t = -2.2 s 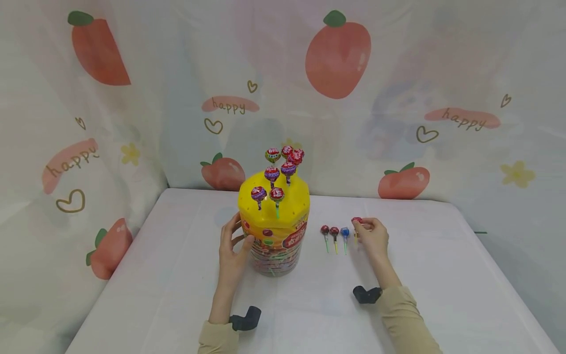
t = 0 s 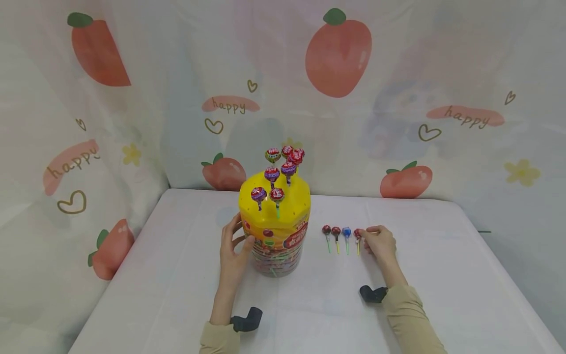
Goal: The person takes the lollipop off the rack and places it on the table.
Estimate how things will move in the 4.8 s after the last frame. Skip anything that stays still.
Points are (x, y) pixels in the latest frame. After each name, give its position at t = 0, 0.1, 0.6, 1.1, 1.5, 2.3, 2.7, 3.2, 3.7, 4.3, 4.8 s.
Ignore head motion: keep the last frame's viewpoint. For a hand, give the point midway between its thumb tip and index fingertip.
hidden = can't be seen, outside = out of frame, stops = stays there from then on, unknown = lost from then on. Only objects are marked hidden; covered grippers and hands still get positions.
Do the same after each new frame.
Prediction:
green and red lollipop: (278, 196) (278, 196) (278, 196) (278, 196) (278, 196) (278, 196) (278, 196) (278, 196) (278, 195) (280, 193) (292, 189)
right hand: (373, 231) (373, 229) (372, 217) (363, 202) (354, 196) (320, 199) (306, 202) (293, 198) (289, 196) (292, 194) (304, 191)

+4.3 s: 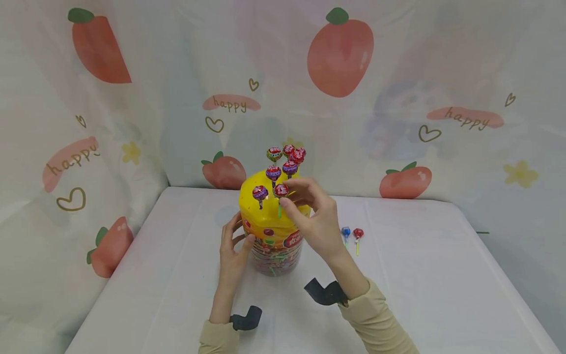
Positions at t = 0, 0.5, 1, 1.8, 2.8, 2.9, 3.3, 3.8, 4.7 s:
green and red lollipop: (280, 192) (293, 189) (316, 197) (342, 213) (364, 218) (366, 219) (368, 225) (368, 232) (367, 235)
right hand: (294, 193) (305, 190) (327, 197) (352, 212) (375, 217) (377, 218) (379, 223) (380, 229) (379, 233)

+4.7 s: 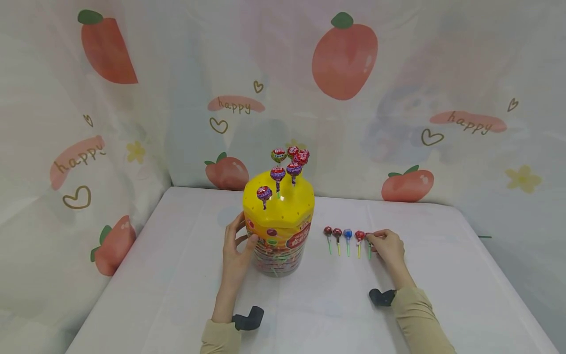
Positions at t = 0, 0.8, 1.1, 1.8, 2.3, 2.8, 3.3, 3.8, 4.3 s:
right hand: (380, 236) (382, 229) (380, 221) (369, 203) (361, 193) (344, 185) (322, 179) (305, 173) (303, 171)

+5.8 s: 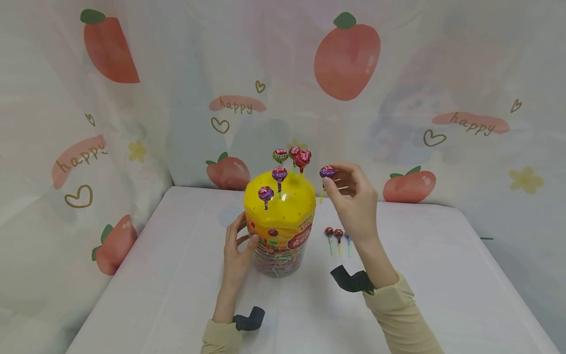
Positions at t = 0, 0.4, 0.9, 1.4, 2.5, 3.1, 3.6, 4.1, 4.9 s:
purple lollipop with yellow stick: (327, 173) (335, 182) (345, 193) (359, 202) (382, 223) (382, 231) (381, 234) stops
right hand: (337, 174) (344, 182) (354, 193) (369, 201) (392, 222) (393, 231) (392, 235) (392, 236) (396, 233)

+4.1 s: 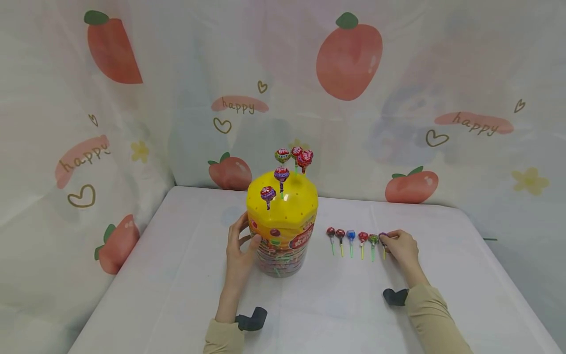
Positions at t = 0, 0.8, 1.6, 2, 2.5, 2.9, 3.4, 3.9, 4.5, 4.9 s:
right hand: (394, 237) (398, 233) (387, 213) (375, 203) (363, 193) (353, 186) (333, 177) (321, 167) (315, 162) (314, 161)

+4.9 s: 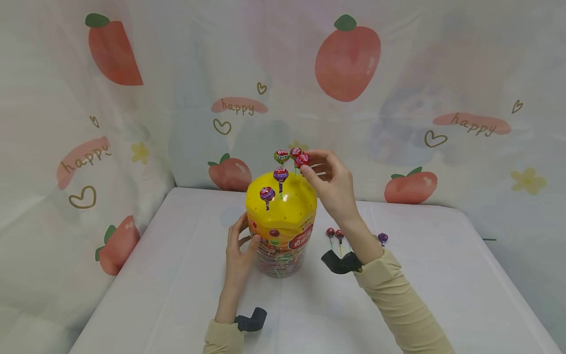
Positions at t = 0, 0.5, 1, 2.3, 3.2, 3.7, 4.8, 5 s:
red lollipop with yellow stick: (302, 160) (305, 156) (319, 159) (341, 210) (339, 237) (340, 246) (333, 258) (333, 259)
right hand: (313, 162) (316, 157) (331, 159) (352, 209) (350, 236) (350, 243) (345, 256) (345, 256)

